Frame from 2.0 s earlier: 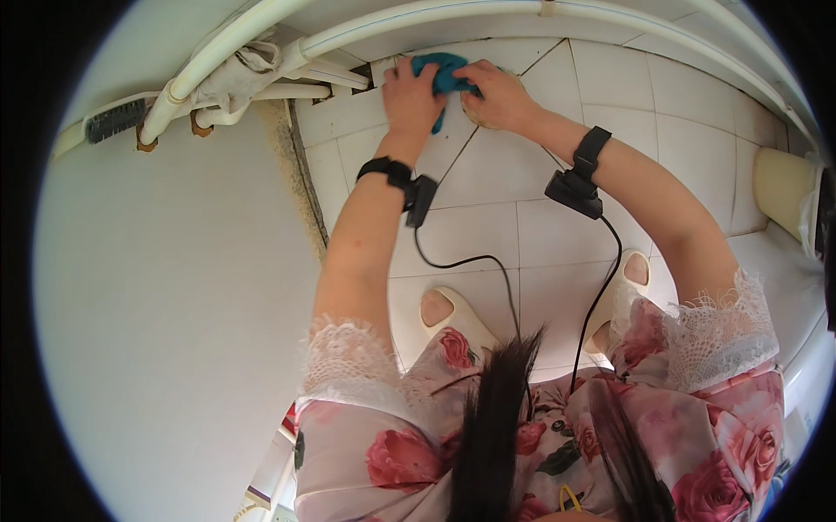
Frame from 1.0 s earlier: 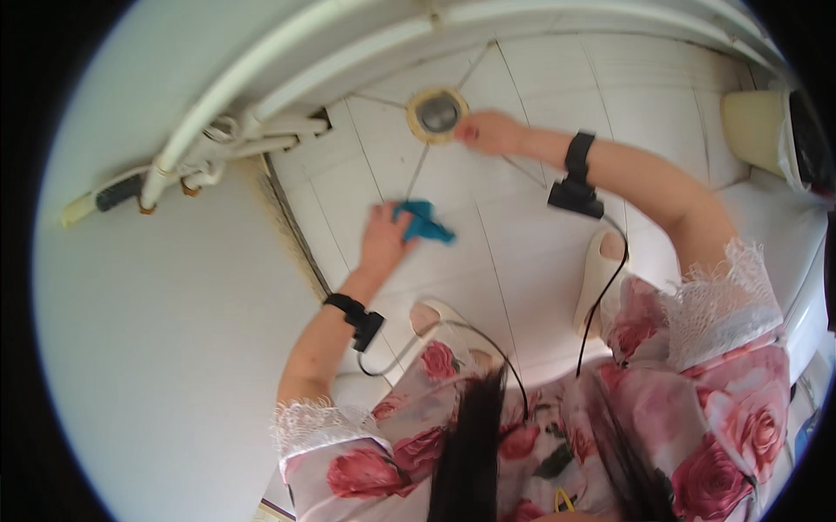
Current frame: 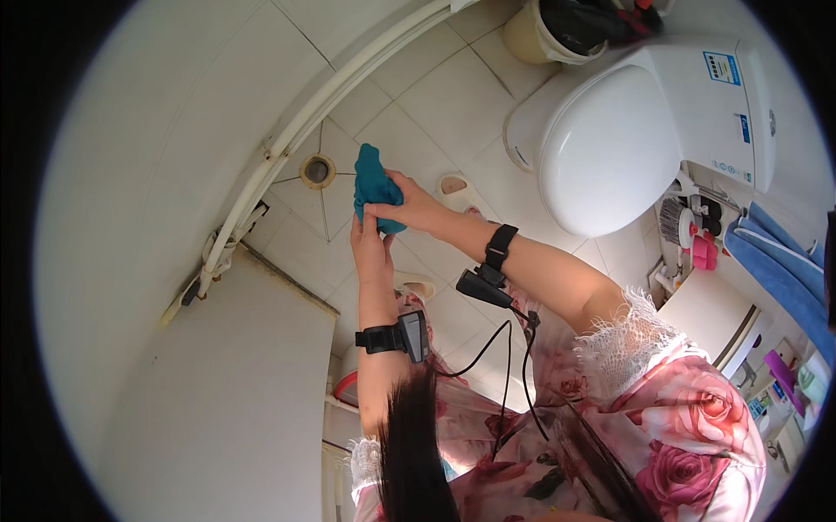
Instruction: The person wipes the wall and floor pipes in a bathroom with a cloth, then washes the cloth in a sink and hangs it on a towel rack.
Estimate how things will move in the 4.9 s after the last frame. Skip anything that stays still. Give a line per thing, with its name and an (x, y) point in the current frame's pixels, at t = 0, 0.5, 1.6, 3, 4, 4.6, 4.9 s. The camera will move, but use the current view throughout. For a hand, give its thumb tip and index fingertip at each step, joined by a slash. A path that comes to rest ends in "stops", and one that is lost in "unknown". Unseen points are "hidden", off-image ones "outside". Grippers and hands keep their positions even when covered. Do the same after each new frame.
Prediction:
teal cleaning cloth: (375, 191) (383, 241) (225, 344) (286, 260) (250, 484) (297, 376) (273, 501)
left hand: (369, 206)/(373, 197) (361, 268)/(367, 251) (235, 347)/(223, 340) (294, 270)/(291, 266) (267, 494)/(253, 487) (312, 388)/(306, 381) (287, 504)/(279, 501)
right hand: (373, 208)/(386, 175) (377, 236)/(391, 180) (320, 336)/(321, 329) (357, 252)/(357, 255) (318, 346)/(321, 348) (346, 348)/(350, 345) (291, 507)/(273, 495)

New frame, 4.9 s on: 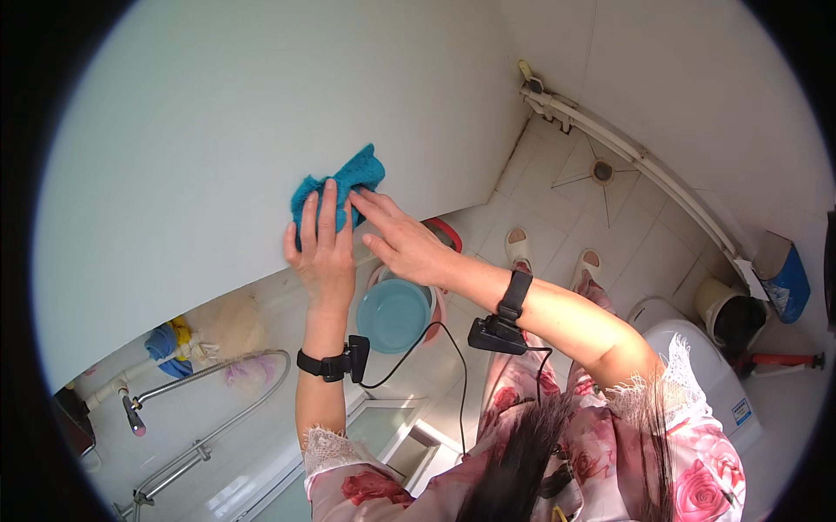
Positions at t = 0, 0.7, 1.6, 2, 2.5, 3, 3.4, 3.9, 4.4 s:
teal cleaning cloth: (334, 193) (371, 112) hidden hidden hidden hidden hidden hidden hidden
left hand: (346, 221)/(346, 205) (387, 152)/(384, 126) unknown
right hand: (366, 238)/(356, 194) (377, 170)/(384, 121) unknown

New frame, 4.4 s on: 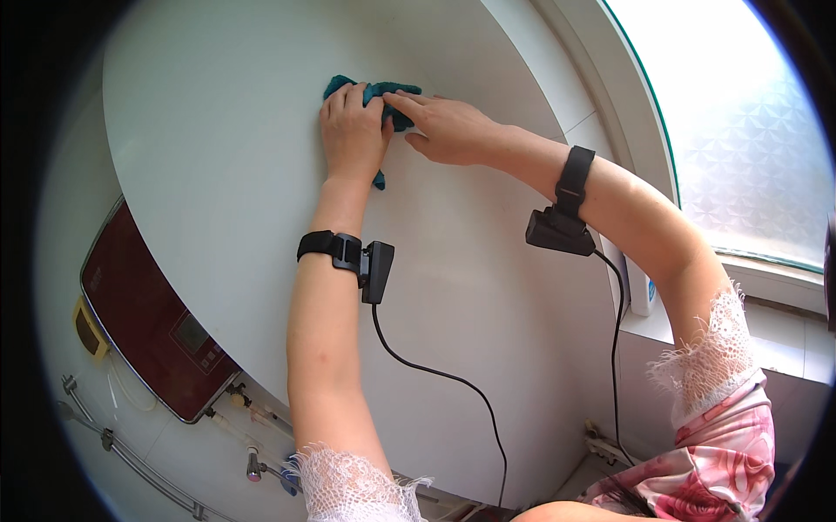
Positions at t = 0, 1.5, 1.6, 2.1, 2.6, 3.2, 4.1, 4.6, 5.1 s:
teal cleaning cloth: (372, 102) (447, 212) (530, 245) (419, 36) (409, 81) (513, 257) (388, 50) outside (338, 27)
left hand: (383, 115)/(379, 95) (463, 200)/(438, 187) (530, 201)/(496, 178) (406, 8)/(392, 2) (412, 87)/(404, 76) (521, 255)/(502, 242) (405, 56)/(384, 45) outside/(308, 3) (334, 1)/outside
right hand: (413, 132)/(391, 97) (460, 191)/(431, 173) (489, 184)/(466, 163) (459, 77)/(447, 45) (438, 76)/(420, 43) (491, 148)/(487, 116) (446, 114)/(424, 77) (424, 111)/(402, 78) (419, 112)/(396, 88)

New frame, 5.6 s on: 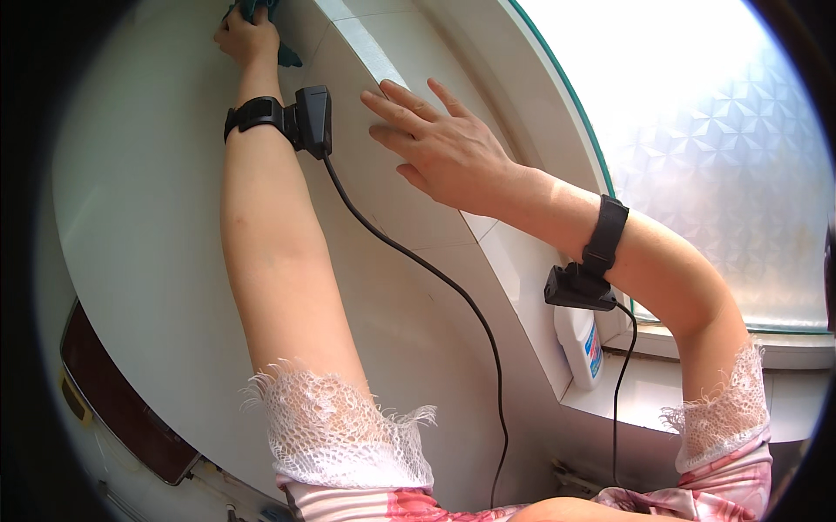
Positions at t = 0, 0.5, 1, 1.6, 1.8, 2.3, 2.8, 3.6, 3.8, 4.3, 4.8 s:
teal cleaning cloth: (261, 16) (310, 88) (348, 120) (475, 107) (509, 207) (555, 141) (527, 203) (504, 395) (479, 473) (490, 450) (460, 259)
white cleaner bottle with blue cap: (579, 335) (579, 335) (579, 335) (579, 335) (579, 335) (579, 335) (579, 335) (579, 335) (579, 335) (549, 312) (559, 307)
left hand: (258, 7)/(239, 9) (319, 94)/(299, 79) (359, 119)/(325, 105) (472, 113)/(480, 96) (510, 225)/(522, 213) (554, 166)/(558, 143) (515, 192)/(517, 179) (495, 407)/(504, 392) (467, 485)/(468, 469) (485, 446)/(481, 433) (455, 260)/(434, 237)
right hand: (400, 165)/(382, 133) (401, 149)/(376, 131) (456, 191)/(433, 157) (522, 225)/(515, 211) (550, 236)/(547, 235) (585, 195)/(579, 189) (576, 208)/(575, 210) (462, 346)/(457, 339) (445, 422)/(440, 414) (544, 336)/(569, 304) (562, 338)/(579, 303)

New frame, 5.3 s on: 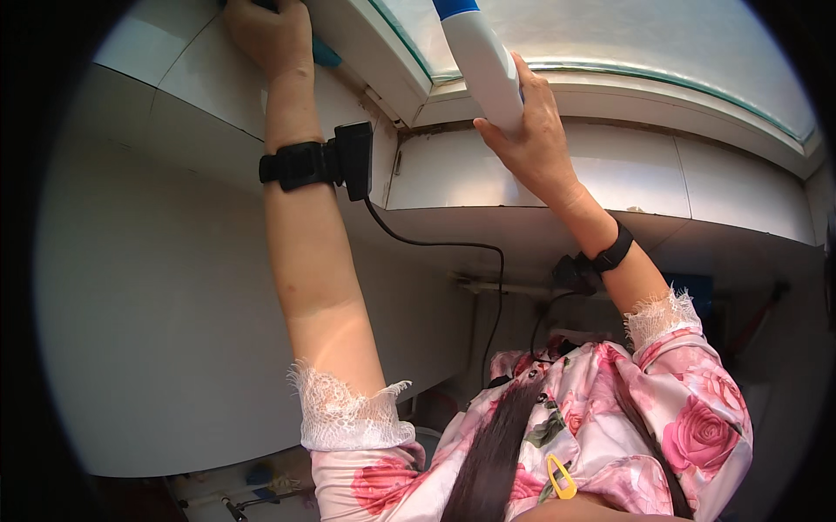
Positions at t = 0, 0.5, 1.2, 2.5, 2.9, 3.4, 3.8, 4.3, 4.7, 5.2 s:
teal cleaning cloth: (313, 39) (385, 82) (411, 215) outside outside outside outside outside outside outside
white cleaner bottle with blue cap: (486, 65) (494, 58) (495, 49) hidden hidden hidden hidden hidden hidden hidden
left hand: outside (378, 92)/(340, 68) (377, 242)/(390, 201) outside outside outside outside outside outside outside
right hand: (481, 123)/(516, 57) (480, 120)/(512, 59) (472, 82)/(522, 40) outside outside outside outside outside outside outside

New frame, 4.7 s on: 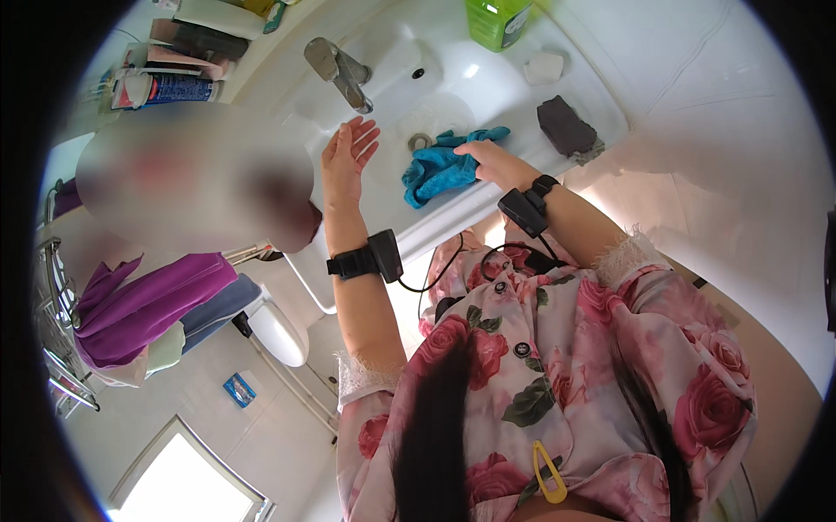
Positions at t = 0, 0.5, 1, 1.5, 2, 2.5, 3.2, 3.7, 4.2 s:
teal cleaning cloth: (444, 166) (447, 173) (407, 183) (435, 211) (424, 196) (431, 201) (430, 211) (430, 211) (447, 199)
chrome faucet lever: (323, 57) (339, 54) (354, 88) (354, 88) (354, 88) (354, 88) (354, 88) (374, 81) (393, 74)
left hand: (343, 125)/(361, 119) (322, 59)/(350, 67) (369, 174)/(380, 177) (384, 201)/(393, 201) (400, 200)/(406, 200) (388, 221)/(385, 228) (384, 223)/(374, 211) (385, 252)/(378, 232) (445, 223)/(441, 191)
right hand: (464, 168)/(460, 149) (440, 164)/(451, 154) (388, 178)/(402, 163) (420, 206)/(430, 193) (411, 206)/(419, 188) (436, 205)/(453, 186) (448, 185)/(448, 155) (375, 145)/(363, 113) (477, 190)/(493, 187)

